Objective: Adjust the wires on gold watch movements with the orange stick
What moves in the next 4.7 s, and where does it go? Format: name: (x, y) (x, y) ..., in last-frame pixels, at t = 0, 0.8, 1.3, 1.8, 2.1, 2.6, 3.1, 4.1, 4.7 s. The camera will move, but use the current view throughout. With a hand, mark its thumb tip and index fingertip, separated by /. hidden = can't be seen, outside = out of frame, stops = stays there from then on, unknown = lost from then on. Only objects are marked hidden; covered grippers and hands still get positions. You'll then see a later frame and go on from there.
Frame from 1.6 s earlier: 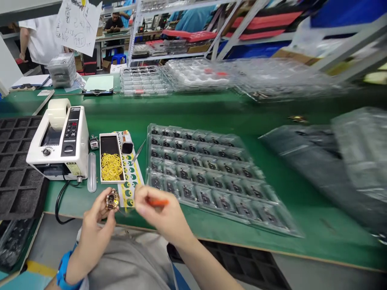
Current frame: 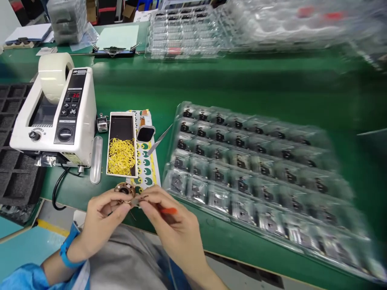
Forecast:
orange stick: (169, 211) (162, 196) (147, 201) (139, 195) (142, 200) (150, 217) (146, 218) (147, 220) (163, 226)
gold watch case: (125, 193) (133, 196) (128, 195) (124, 195) (124, 195) (124, 201) (122, 203) (122, 205) (121, 207)
left hand: (130, 203)/(133, 200) (130, 206)/(130, 181) (133, 195)/(128, 185) (129, 195)/(130, 194) (126, 196)/(122, 196) (125, 195)/(125, 190) (128, 200)/(126, 192) (128, 207)/(127, 199) (127, 205)/(120, 205)
right hand: (143, 199)/(140, 208) (140, 192)/(138, 202) (135, 194)/(133, 198) (134, 191)/(135, 200) (133, 192)/(132, 191) (131, 198)/(126, 196) (131, 202)/(125, 199) (131, 206)/(126, 203) (142, 204)/(133, 205)

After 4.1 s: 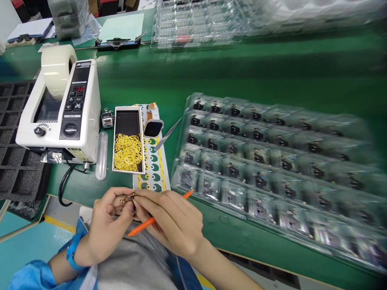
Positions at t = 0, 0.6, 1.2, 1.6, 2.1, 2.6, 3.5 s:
orange stick: (156, 217) (174, 223) (163, 231) (162, 216) (180, 225) (206, 238) (187, 202)
gold watch case: (129, 202) (128, 204) (129, 209) (125, 200) (139, 210) (157, 223) (161, 209)
left hand: (135, 203)/(134, 195) (134, 202)/(127, 202) (141, 205)/(130, 207) (121, 199)/(135, 188) (53, 166)/(65, 166) (66, 165)/(70, 185) (152, 205)/(149, 220)
right hand: (139, 203)/(133, 199) (151, 200)/(142, 202) (141, 208)/(154, 227) (132, 199)/(140, 216) unknown

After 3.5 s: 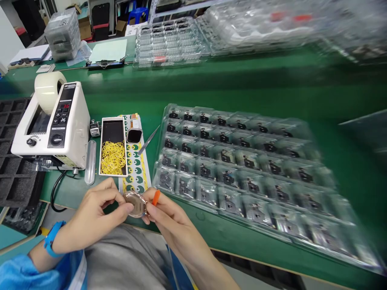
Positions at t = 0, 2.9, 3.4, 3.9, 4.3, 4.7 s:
orange stick: (156, 197) hidden (202, 84) (197, 93) (164, 190) (154, 202)
gold watch case: (135, 205) (175, 92) (196, 90) (209, 94) (237, 100) (237, 100)
gold watch case: hidden (111, 186) (109, 183) (107, 181) (101, 176) (106, 187)
left hand: (129, 202)/(127, 216) (104, 184)/(110, 177) unknown

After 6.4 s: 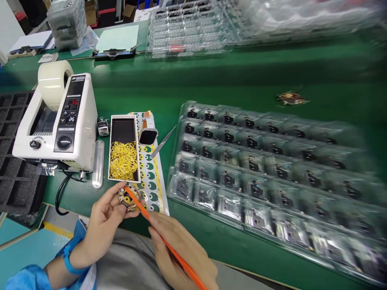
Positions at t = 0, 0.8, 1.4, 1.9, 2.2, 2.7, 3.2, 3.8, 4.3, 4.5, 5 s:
orange stick: (164, 240) (157, 238) (152, 237) (144, 217) (152, 233) (160, 198) (283, 184) (180, 235) (173, 214) (176, 208) (163, 212)
gold watch case: (129, 198) (122, 204) (125, 207) (130, 211) (127, 199) (119, 199) (124, 199) (129, 203) (136, 203) (138, 204) (136, 199)
small round circuit board: hidden hidden hidden hidden hidden hidden (234, 176) (139, 214) (138, 206) (140, 203) (137, 198)
left hand: (128, 201)/(128, 181) (132, 203)/(127, 194) (130, 206)/(134, 199) (127, 217)/(141, 193) (125, 208)/(130, 186) (121, 207)/(120, 188) (125, 205)/(126, 186) (141, 215)/(140, 217) (130, 212)/(134, 187) (130, 214)/(135, 188) (131, 210)/(133, 183)

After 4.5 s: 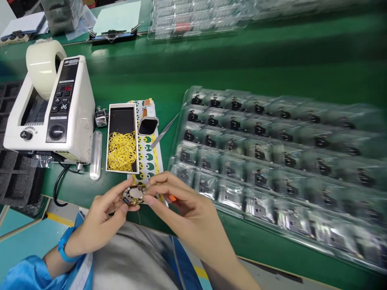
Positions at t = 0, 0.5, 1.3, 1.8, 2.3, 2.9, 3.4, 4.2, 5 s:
orange stick: (172, 197) (160, 202) (155, 190) (146, 187) (137, 193) (134, 185) (167, 245) (154, 221) (151, 216)
gold watch case: (134, 194) (132, 190) (130, 193) (128, 192) (123, 190) (123, 194) (120, 198) (124, 204) (123, 202)
small round circuit board: (136, 193) (134, 188) (131, 194) (128, 192) hidden hidden hidden hidden hidden
left hand: (127, 205)/(132, 179) (127, 201)/(130, 174) (127, 201)/(130, 176) (125, 200)/(129, 177) (130, 190)/(125, 181) (128, 191)/(126, 187) (131, 195)/(114, 195) (128, 203)/(133, 194) (128, 202)/(131, 193)
right hand: (145, 193)/(144, 203) (142, 193)/(139, 187) (139, 190)/(136, 199) (136, 186)/(133, 192) (134, 189)/(129, 192) (129, 187)/(129, 193) (142, 211)/(133, 212) (137, 205)/(130, 202) (132, 202)/(130, 200)

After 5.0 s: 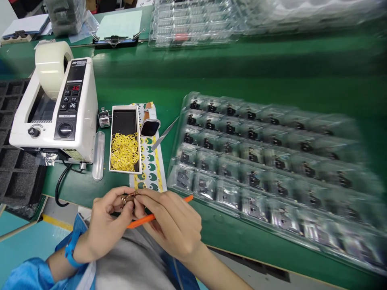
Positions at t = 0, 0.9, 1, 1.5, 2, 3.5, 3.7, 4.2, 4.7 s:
orange stick: (157, 215) (161, 223) (162, 223) (164, 223) (166, 222) (177, 243) (199, 268) (171, 237) (173, 246)
gold watch case: (128, 201) (129, 206) (130, 206) (132, 209) (134, 207) (127, 214) (126, 212) (134, 210) (136, 218)
left hand: (132, 202)/(136, 192) (133, 208)/(138, 198) (134, 208)/(139, 199) (133, 208)/(140, 198) (133, 208)/(140, 198) (135, 215)/(129, 212) (138, 211)/(130, 210) (138, 209)/(143, 194) (132, 220)/(145, 206)
right hand: (138, 202)/(135, 199) (140, 206)/(137, 203) (139, 207)/(138, 204) (147, 212)/(140, 206) (146, 209)/(141, 205) (153, 213)/(145, 213) (156, 224)/(149, 223) (145, 208)/(142, 206) (145, 220)/(141, 216)

